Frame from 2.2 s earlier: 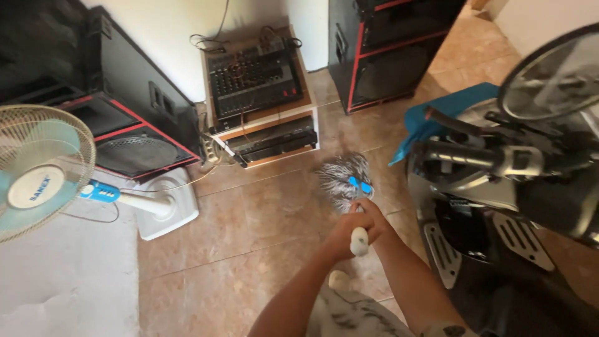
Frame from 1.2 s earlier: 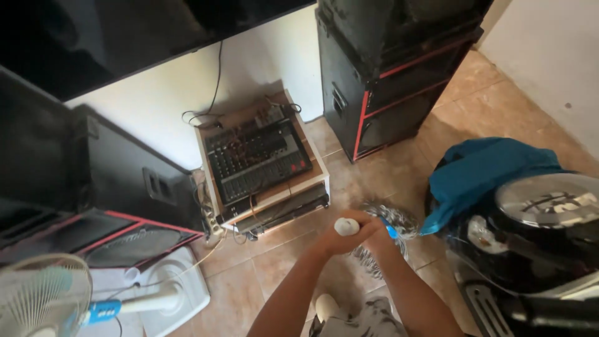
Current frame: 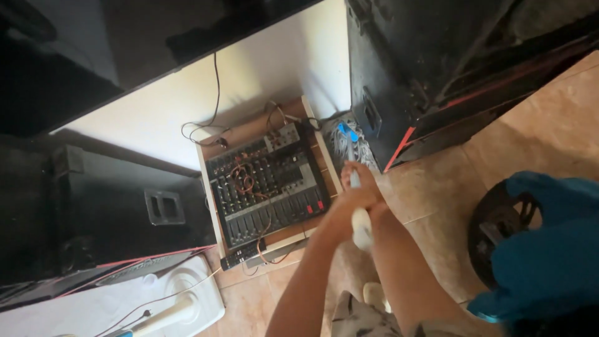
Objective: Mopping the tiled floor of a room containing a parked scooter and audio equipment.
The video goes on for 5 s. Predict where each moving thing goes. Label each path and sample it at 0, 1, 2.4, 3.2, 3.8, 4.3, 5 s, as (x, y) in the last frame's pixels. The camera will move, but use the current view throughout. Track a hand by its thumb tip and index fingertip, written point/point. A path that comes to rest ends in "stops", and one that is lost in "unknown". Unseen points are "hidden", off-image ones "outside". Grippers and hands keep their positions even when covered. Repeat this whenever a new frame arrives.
left hand: (377, 215)/(367, 212) (361, 291)/(356, 290) (443, 290)/(437, 290) outside outside outside outside
right hand: (350, 161)/(352, 166) (350, 220)/(350, 228) (434, 221)/(429, 227) (396, 291)/(394, 299) outside outside outside

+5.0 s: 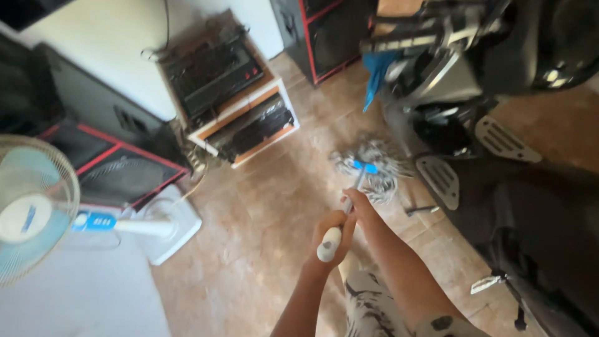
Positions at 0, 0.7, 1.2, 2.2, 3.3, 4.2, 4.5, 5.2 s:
left hand: (354, 217)/(346, 230) (405, 316)/(396, 321) (353, 326)/outside (367, 318)/outside outside outside outside outside
right hand: (344, 188)/(345, 191) (370, 246)/(362, 250) (357, 273)/(358, 274) (338, 287)/(341, 291) outside outside outside outside

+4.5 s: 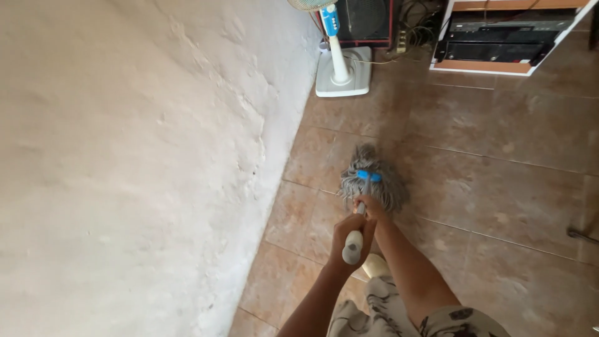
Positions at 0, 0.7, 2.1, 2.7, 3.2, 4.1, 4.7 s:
left hand: (374, 220)/(362, 233) (320, 202)/(318, 211) (243, 271)/(238, 280) (229, 208)/(228, 216) (168, 292)/(168, 300) outside outside
right hand: (354, 198)/(356, 203) (330, 186)/(330, 190) (282, 225)/(284, 227) (271, 188)/(270, 191) (236, 245)/(237, 248) (218, 310)/(220, 311) (302, 278)/(305, 289)

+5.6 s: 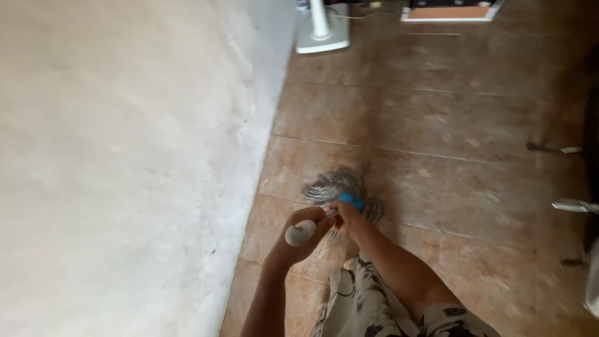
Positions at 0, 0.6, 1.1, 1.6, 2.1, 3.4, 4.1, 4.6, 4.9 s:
left hand: (333, 221)/(325, 230) (380, 269)/(373, 273) (400, 329)/outside (506, 323)/(490, 327) outside outside outside outside outside
right hand: (328, 206)/(332, 209) (368, 216)/(373, 222) (376, 267)/(377, 277) (425, 247)/(428, 253) (505, 221)/(509, 224) (519, 255)/(523, 262) outside outside (446, 334)/outside

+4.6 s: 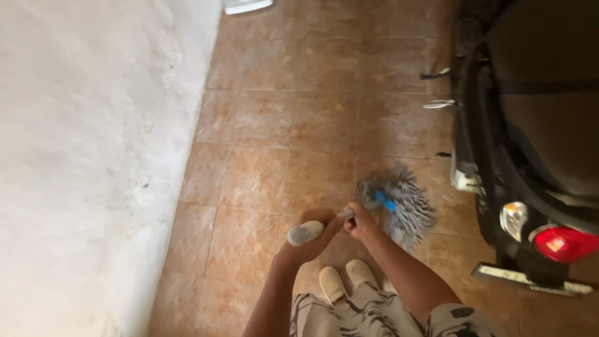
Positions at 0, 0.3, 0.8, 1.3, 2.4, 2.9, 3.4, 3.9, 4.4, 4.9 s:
left hand: (340, 220)/(333, 229) (331, 228)/(328, 236) (297, 243)/(299, 259) (244, 256)/(247, 271) (131, 275)/(134, 290) (136, 221)/(134, 229) (95, 252)/(94, 263) outside outside outside
right hand: (348, 204)/(350, 208) (328, 198)/(337, 200) (299, 229)/(299, 234) (275, 226)/(280, 227) (204, 239)/(207, 241) (193, 198)/(199, 195) (169, 221)/(172, 221) (142, 308)/(143, 310) (156, 327)/(162, 327) (235, 278)/(239, 283)

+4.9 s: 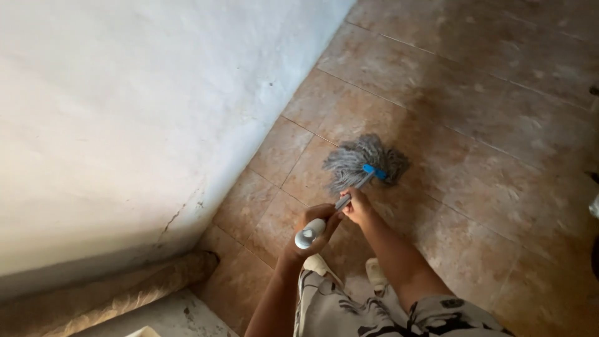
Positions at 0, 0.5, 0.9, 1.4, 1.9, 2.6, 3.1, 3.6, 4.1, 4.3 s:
left hand: (335, 212)/(328, 216) (363, 243)/(363, 248) (431, 246)/(416, 250) (522, 312)/(498, 302) outside outside outside outside outside outside
right hand: (344, 189)/(346, 195) (333, 219)/(332, 221) (356, 215)/(345, 217) (436, 224)/(434, 227) (416, 259)/(418, 267) (417, 293)/(416, 298) (526, 296)/(521, 299) (554, 307)/(560, 319) outside outside

